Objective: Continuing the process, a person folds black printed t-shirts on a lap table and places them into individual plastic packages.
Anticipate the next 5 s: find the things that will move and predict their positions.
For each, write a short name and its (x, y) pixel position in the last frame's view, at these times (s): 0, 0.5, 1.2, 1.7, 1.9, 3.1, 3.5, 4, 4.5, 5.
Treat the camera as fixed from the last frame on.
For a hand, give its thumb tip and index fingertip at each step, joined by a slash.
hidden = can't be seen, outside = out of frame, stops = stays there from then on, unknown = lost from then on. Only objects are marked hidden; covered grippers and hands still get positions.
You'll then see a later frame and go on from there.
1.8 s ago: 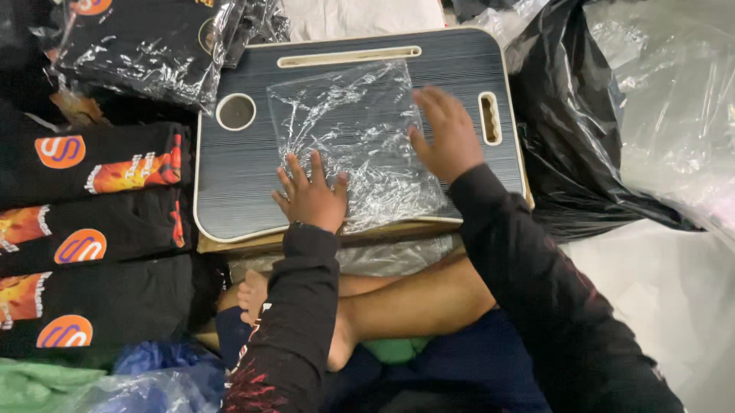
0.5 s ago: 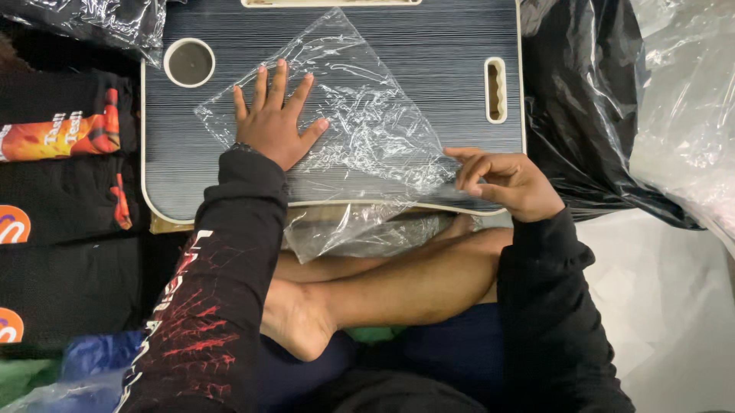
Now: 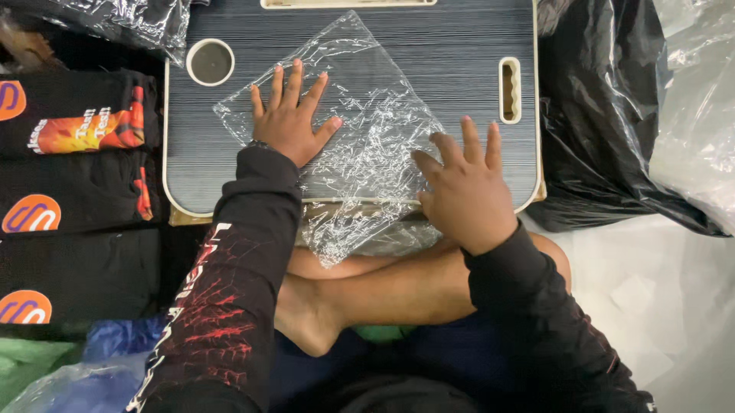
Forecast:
clear plastic bag: (345, 138) (337, 132) (354, 164) (344, 149) stops
folded black printed t-shirt: (75, 112) (75, 112) (75, 112) (75, 112) (38, 109) (142, 275) outside outside outside (411, 350)
left hand: (340, 126)/(325, 81) (336, 124)/(319, 79) (322, 108)/(310, 70) (145, 163)/(119, 108) (139, 154)/(117, 111) outside outside outside outside (397, 409)/(395, 393)
right hand: (420, 202)/(414, 165) (389, 236)/(391, 240) (456, 312)/(462, 261) (448, 303)/(457, 253) (447, 303)/(454, 253) outside outside outside outside outside

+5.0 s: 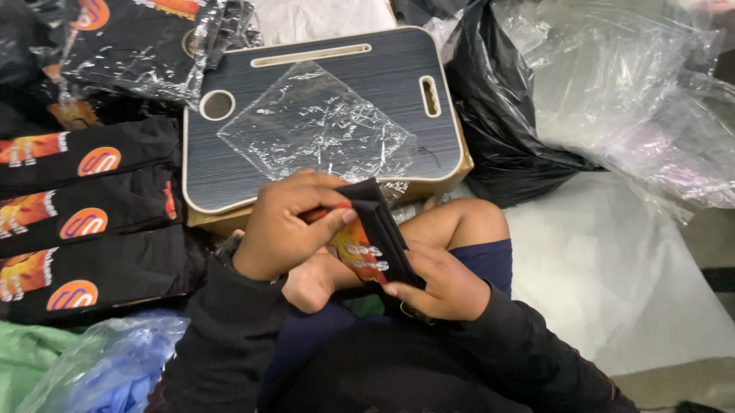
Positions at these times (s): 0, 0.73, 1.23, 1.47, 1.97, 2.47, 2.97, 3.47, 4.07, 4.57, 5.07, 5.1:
clear plastic bag: (319, 132) (316, 135) (311, 151) (324, 146) (336, 123) (422, 112) (329, 118) (302, 119) (297, 124) (305, 103) (318, 94) (320, 94)
folded black printed t-shirt: (373, 239) (400, 249) (376, 253) (373, 237) (322, 200) (356, 126) (303, 127) (265, 133) (281, 152) (302, 125) (315, 110) (316, 110)
left hand: (352, 219)/(351, 215) (343, 193)/(338, 184) (344, 207)/(340, 205) (337, 216)/(333, 209) (274, 271)/(220, 193) (321, 321)/(303, 212) (270, 166)/(271, 162) (279, 165)/(290, 159) (279, 163)/(289, 182) (275, 122)/(285, 139) (286, 145)/(261, 138) (295, 161)/(270, 149)
right hand: (384, 290)/(385, 270) (403, 250)/(396, 235) (373, 252)/(366, 238) (375, 230)/(371, 215) (351, 239)/(355, 210) (363, 177)/(387, 136) (316, 162)/(312, 139) (290, 159)/(281, 134) (312, 157)/(308, 148) (338, 130)/(330, 121) (360, 169)/(343, 150) (365, 167)/(346, 150)

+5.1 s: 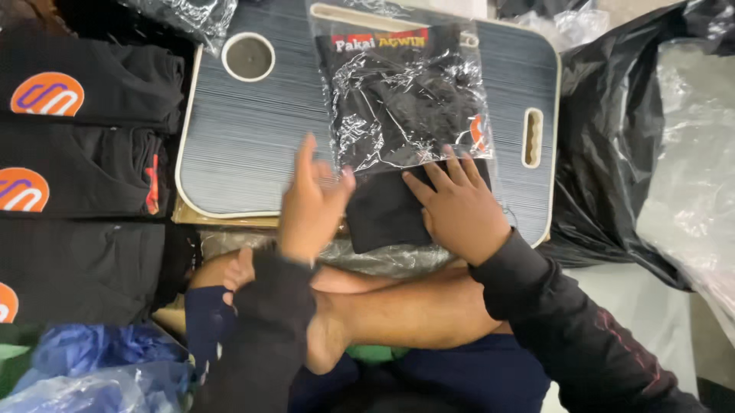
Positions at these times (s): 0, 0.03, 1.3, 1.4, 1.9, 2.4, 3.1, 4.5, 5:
clear plastic bag: (404, 98) (407, 99) (400, 120) (395, 119) (401, 109) (405, 100) (431, 122) (423, 125) (421, 121)
folded black printed t-shirt: (404, 132) (407, 133) (403, 153) (400, 153) (405, 143) (406, 99) (431, 122) (423, 125) (421, 121)
left hand: (346, 166)/(309, 137) (352, 191)/(318, 157) (377, 227)/(360, 225) (371, 228)/(361, 232) (361, 221)/(361, 231) (365, 223)/(358, 231) (348, 218)/(344, 223) (346, 233)/(348, 217) (338, 194)/(334, 196)
right hand: (425, 215)/(409, 181) (432, 216)/(413, 183) (383, 233)/(386, 191) (374, 249)/(369, 206) (378, 212)/(386, 169) (380, 153)/(388, 111) (443, 237)/(444, 215) (476, 253)/(483, 233) (490, 218)/(491, 216)

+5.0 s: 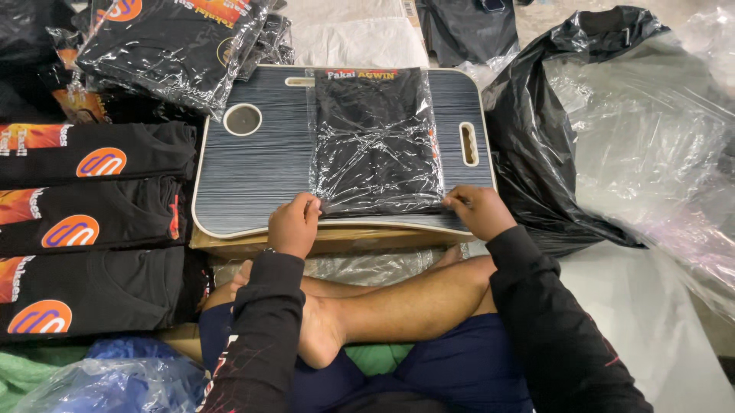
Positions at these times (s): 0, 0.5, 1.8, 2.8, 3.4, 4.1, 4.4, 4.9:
clear plastic bag: (374, 142) (376, 143) (366, 147) (373, 152) (360, 161) (388, 302) (386, 86) (185, 12)
folded black printed t-shirt: (374, 142) (376, 143) (366, 144) (372, 152) (359, 161) (387, 303) (385, 86) (185, 12)
left hand: (322, 209)/(319, 213) (322, 212)/(318, 216) (314, 215)/(292, 193) (369, 122)/(348, 101) (403, 226)/(395, 171) (383, 279)/(387, 292) (251, 70)/(288, 50) (194, 74)/(189, 63)
right hand: (446, 209)/(447, 207) (450, 212)/(448, 203) (400, 238)/(403, 209) (374, 121)/(379, 98) (466, 135)/(470, 117) (507, 226)/(501, 214) (505, 218)/(502, 209) (504, 222)/(514, 209)

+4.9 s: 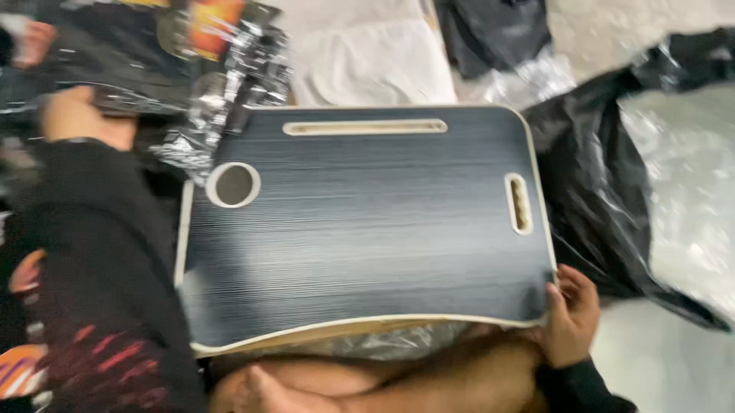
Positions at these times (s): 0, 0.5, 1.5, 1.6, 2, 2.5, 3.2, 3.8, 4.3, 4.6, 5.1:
clear plastic bag: (126, 57) (123, 69) (115, 96) stops
folded black printed t-shirt: (126, 57) (123, 68) (114, 91) stops
clear plastic bag: hidden hidden (599, 244) (490, 241) (389, 251) (347, 238) (338, 289) (340, 297) (336, 283) (333, 281) (342, 292)
right hand: (551, 292)/(564, 276) (669, 233)/(673, 203) (506, 308)/(511, 303) (422, 330)/(427, 315) (355, 378)/(352, 322) (370, 388)/(357, 339) (403, 369)/(383, 331) (380, 311)/(387, 257) (451, 254)/(460, 236) (448, 257)/(451, 252) (474, 286)/(478, 287)

